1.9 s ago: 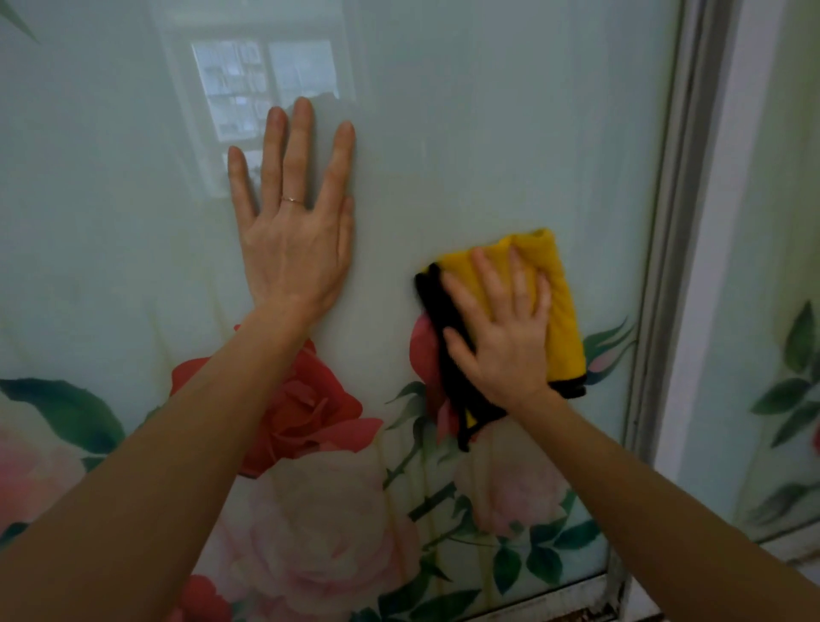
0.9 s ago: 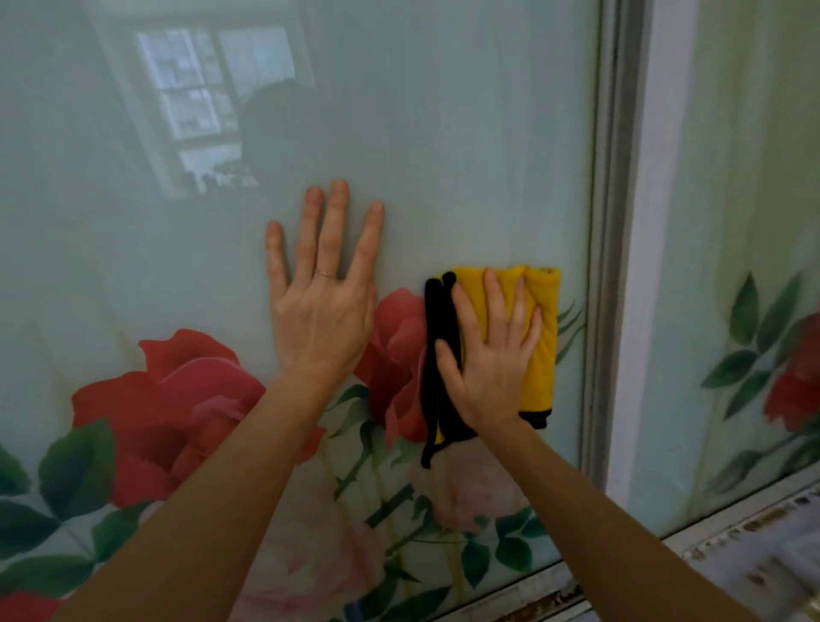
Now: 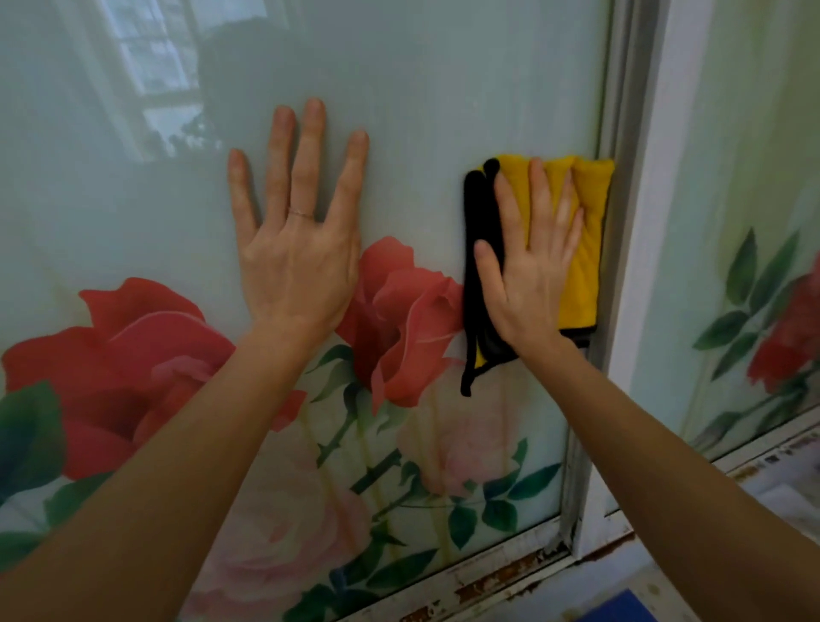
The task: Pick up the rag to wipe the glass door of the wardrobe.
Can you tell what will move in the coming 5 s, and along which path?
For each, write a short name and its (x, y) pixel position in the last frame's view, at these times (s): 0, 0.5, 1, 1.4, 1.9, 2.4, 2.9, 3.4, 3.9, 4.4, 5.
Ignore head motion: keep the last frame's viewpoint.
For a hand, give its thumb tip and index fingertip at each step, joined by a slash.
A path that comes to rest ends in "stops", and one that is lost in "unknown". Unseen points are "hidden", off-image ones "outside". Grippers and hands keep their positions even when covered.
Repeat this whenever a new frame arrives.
yellow rag with black trim: (534, 260) (532, 234) (514, 251) (483, 327) (433, 369) (408, 405) (435, 400) (501, 380) (500, 399) (513, 394) (483, 435)
left hand: (320, 196)/(337, 126) (318, 198)/(341, 128) (323, 197)/(345, 130) (332, 190)/(341, 130) (315, 276)/(321, 225) (282, 298)/(304, 238) (263, 341)/(283, 269) (355, 345)/(360, 307) (432, 356)/(433, 320) (426, 356)/(431, 323) (427, 360)/(432, 326)
right hand: (482, 227)/(507, 172) (483, 210)/(511, 152) (481, 213)/(520, 159) (439, 299)/(451, 250) (377, 349)/(379, 303) (352, 386)/(359, 340) (378, 380)/(378, 338) (457, 354)/(473, 310) (463, 374)/(480, 333) (471, 370)/(501, 328) (441, 415)/(451, 379)

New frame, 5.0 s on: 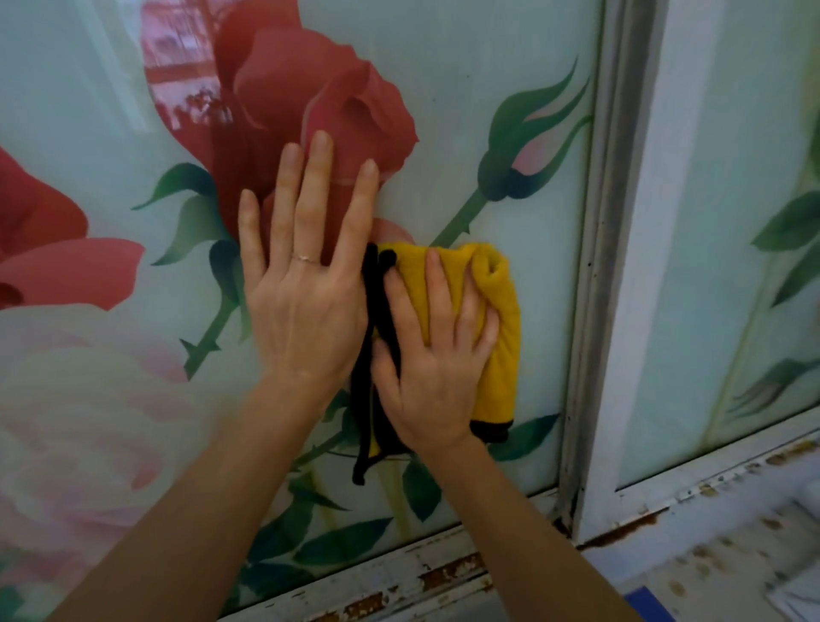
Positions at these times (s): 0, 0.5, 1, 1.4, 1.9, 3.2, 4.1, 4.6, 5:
yellow rag with black trim: (438, 350) (401, 386) (380, 415) (493, 398) (469, 410) (450, 450) (503, 434) (413, 512) (490, 471)
left hand: (347, 221)/(349, 158) (297, 308)/(289, 251) (297, 312)/(294, 255) (276, 314)/(289, 254) (286, 310)/(291, 256) (350, 344)/(330, 297) (312, 324)/(302, 279) (309, 327)/(304, 278) (288, 339)/(316, 288)
right hand: (380, 322)/(393, 266) (343, 360)/(360, 306) (324, 385)/(348, 338) (471, 363)/(514, 331) (429, 379)/(454, 336) (408, 429)/(420, 388) (486, 405)/(525, 375) (364, 495)/(379, 459) (464, 446)/(482, 414)

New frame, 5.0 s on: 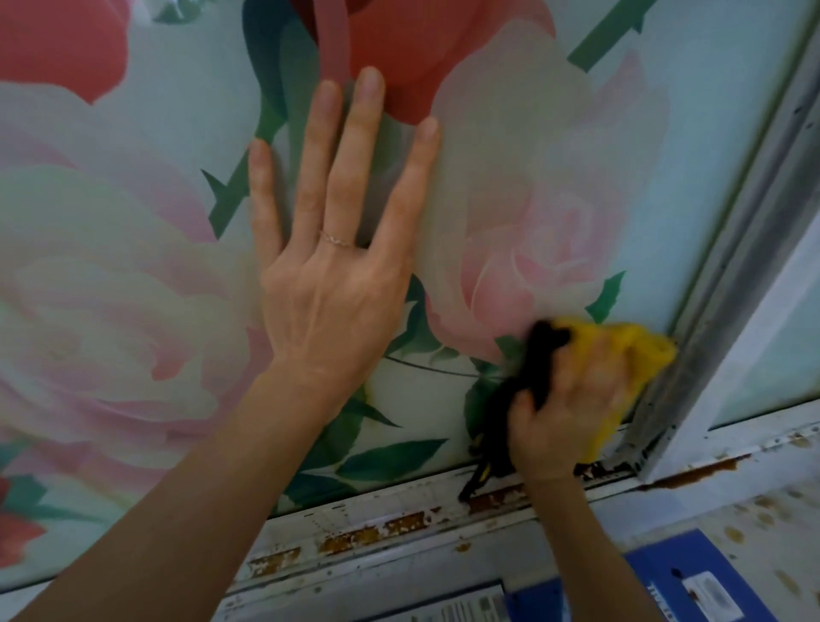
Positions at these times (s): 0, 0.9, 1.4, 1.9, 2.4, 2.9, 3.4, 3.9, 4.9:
yellow rag with black trim: (571, 398) (403, 397) (373, 424) (498, 431) (457, 328) (415, 312) (386, 239) (309, 198) outside
left hand: (342, 209)/(394, 114) (230, 237)/(240, 169) (222, 255)/(219, 196) (207, 267)/(218, 191) (230, 331)/(208, 275) (238, 338)/(208, 277) (147, 305)/(77, 224) (83, 281)/outside outside
right hand: (539, 368)/(568, 331) (327, 382)/(318, 347) (297, 421)/(261, 405) (431, 430)/(429, 389) (382, 301)/(410, 245) (345, 281)/(381, 211) (301, 200)/(347, 96) (228, 154)/(259, 21) outside

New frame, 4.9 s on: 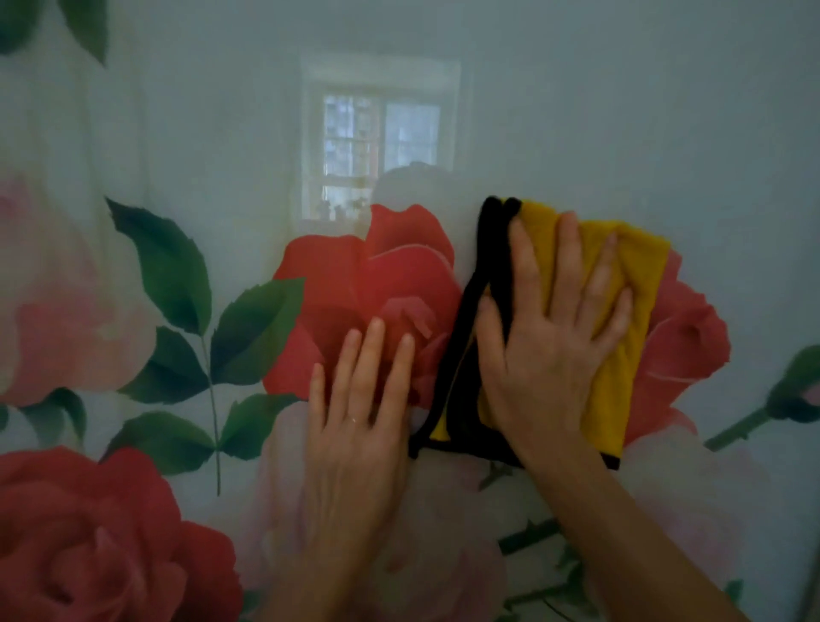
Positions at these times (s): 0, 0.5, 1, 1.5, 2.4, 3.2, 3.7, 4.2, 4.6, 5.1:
yellow rag with black trim: (548, 333) (509, 288) (459, 195) (415, 182) (372, 327) (353, 132) (270, 116) (188, 87) (198, 235) (175, 173)
left hand: (389, 396)/(391, 334) (324, 276)/(304, 202) (294, 264)/(264, 189) (233, 249)/(203, 182) (209, 263)/(183, 195) (194, 240)/(164, 162) (41, 150)/outside (24, 154)/outside (5, 160)/outside (8, 119)/outside
right hand: (496, 292)/(531, 228) (453, 239)/(485, 163) (392, 149)/(406, 60) (339, 136)/(346, 46) (293, 326)/(266, 251) (264, 99)/(261, 2) (169, 85)/outside (72, 64)/outside (100, 214)/(68, 141) (98, 161)/(72, 76)

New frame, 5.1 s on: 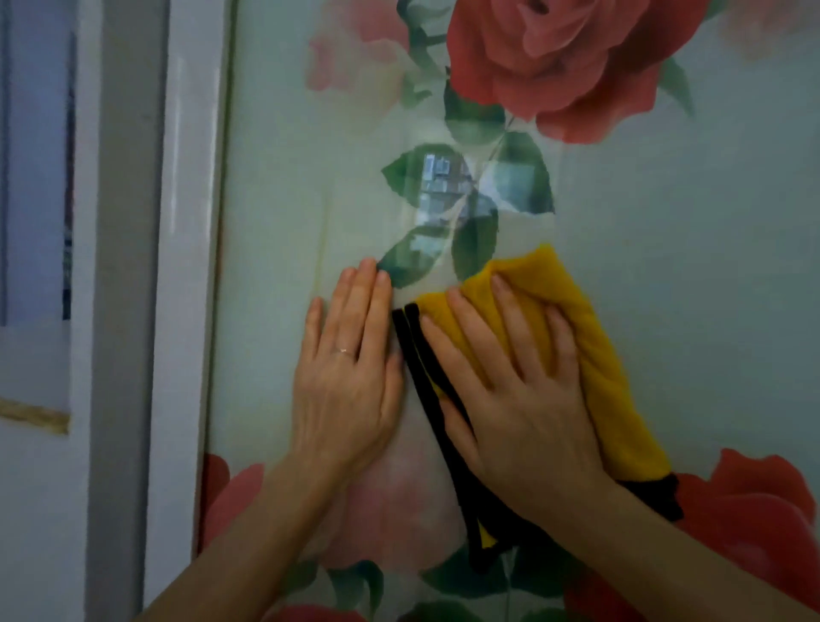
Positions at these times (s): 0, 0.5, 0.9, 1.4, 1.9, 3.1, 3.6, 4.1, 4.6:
yellow rag with black trim: (532, 401) (511, 369) (495, 276) (515, 247) (493, 177) (396, 292) (368, 363) (342, 335) (288, 269)
left hand: (387, 336)/(374, 272) (389, 302)/(379, 240) (388, 296)/(374, 241) (388, 305)/(375, 239) (377, 314)/(372, 247) (261, 359)/(245, 299) (254, 361)/(227, 298) (239, 381)/(212, 320) (227, 388)/(210, 327)
right hand: (448, 372)/(444, 303) (433, 350)/(427, 284) (418, 247)/(424, 179) (433, 212)/(439, 138) (418, 140)/(423, 65) (328, 270)/(317, 206) (297, 343)/(277, 284) (296, 307)/(252, 254) (225, 240)/(201, 183)

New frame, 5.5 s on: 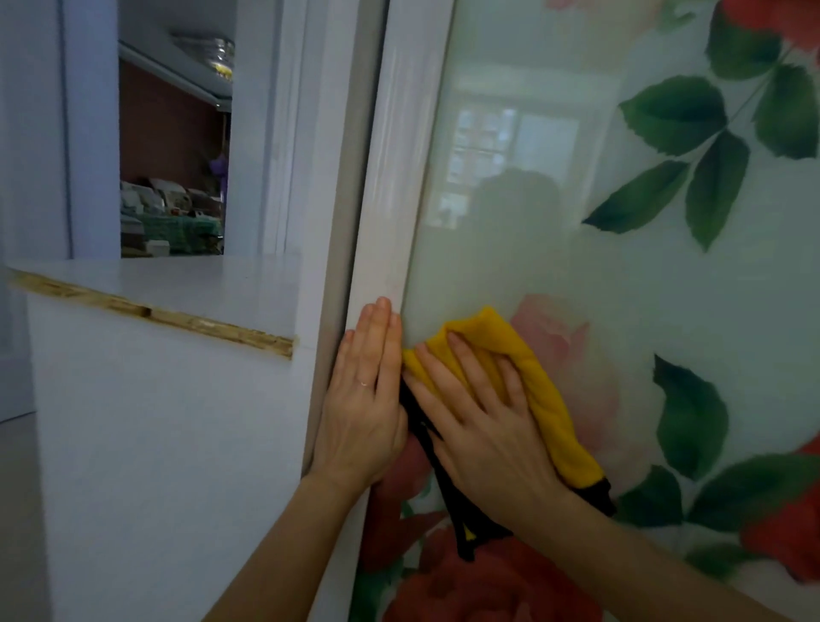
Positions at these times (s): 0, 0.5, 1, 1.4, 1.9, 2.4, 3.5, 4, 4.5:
yellow rag with black trim: (502, 430) (473, 426) (469, 426) (497, 453) (477, 453) (503, 419) (526, 494) (507, 538) (448, 572)
left hand: (376, 374)/(384, 309) (405, 378)/(390, 313) (399, 370)/(388, 312) (398, 370)/(385, 313) (397, 361)/(398, 316) (399, 365)/(398, 315) (392, 397)/(395, 352) (390, 492)/(378, 421) (359, 486)/(372, 439)
right hand: (438, 406)/(417, 354) (416, 391)/(422, 336) (412, 386)/(422, 337) (443, 420)/(449, 368) (424, 414)/(435, 364) (449, 376)/(468, 320) (476, 441)/(511, 396) (462, 488)/(476, 449) (403, 531)/(403, 492)

